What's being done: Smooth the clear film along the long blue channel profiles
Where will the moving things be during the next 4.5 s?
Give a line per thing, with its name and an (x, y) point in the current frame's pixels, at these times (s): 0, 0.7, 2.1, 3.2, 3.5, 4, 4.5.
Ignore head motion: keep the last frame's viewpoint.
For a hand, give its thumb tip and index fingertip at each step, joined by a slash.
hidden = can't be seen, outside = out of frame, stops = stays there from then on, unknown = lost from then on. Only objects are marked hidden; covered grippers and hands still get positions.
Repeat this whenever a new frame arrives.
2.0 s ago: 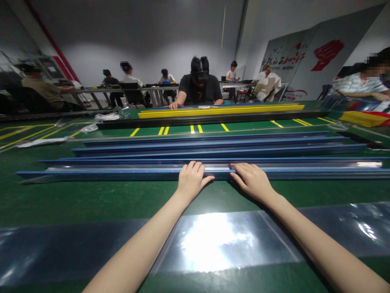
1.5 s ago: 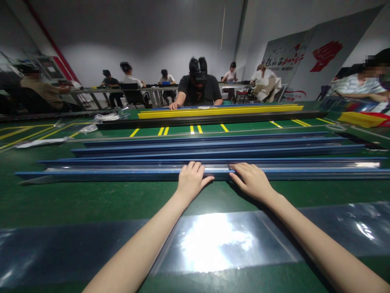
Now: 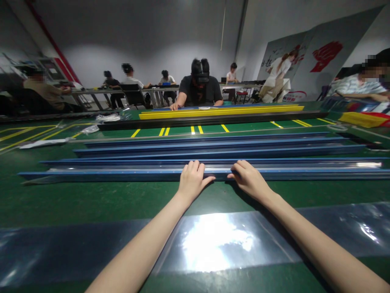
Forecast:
long blue channel profile with clear film: (213, 173) (226, 173) (235, 172) (239, 173) stops
right hand: (229, 174)/(231, 175) (247, 172)/(250, 174) (237, 173)/(242, 175) (229, 178)/(233, 174) (226, 177)/(227, 173) stops

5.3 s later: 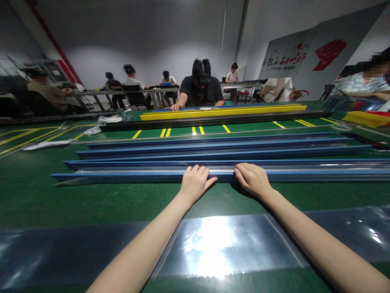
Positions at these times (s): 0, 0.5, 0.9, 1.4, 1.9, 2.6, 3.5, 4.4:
right hand: (235, 171)/(237, 175) (226, 176)/(224, 174) (227, 175)/(226, 175) (228, 174)/(227, 174) (227, 175)/(226, 174) stops

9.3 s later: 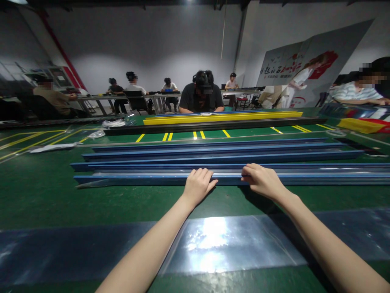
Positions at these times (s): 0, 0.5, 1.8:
long blue channel profile with clear film: (257, 177) (261, 177) (270, 178)
right hand: (245, 177)/(245, 179) (233, 179)/(236, 179) (233, 178)/(236, 178)

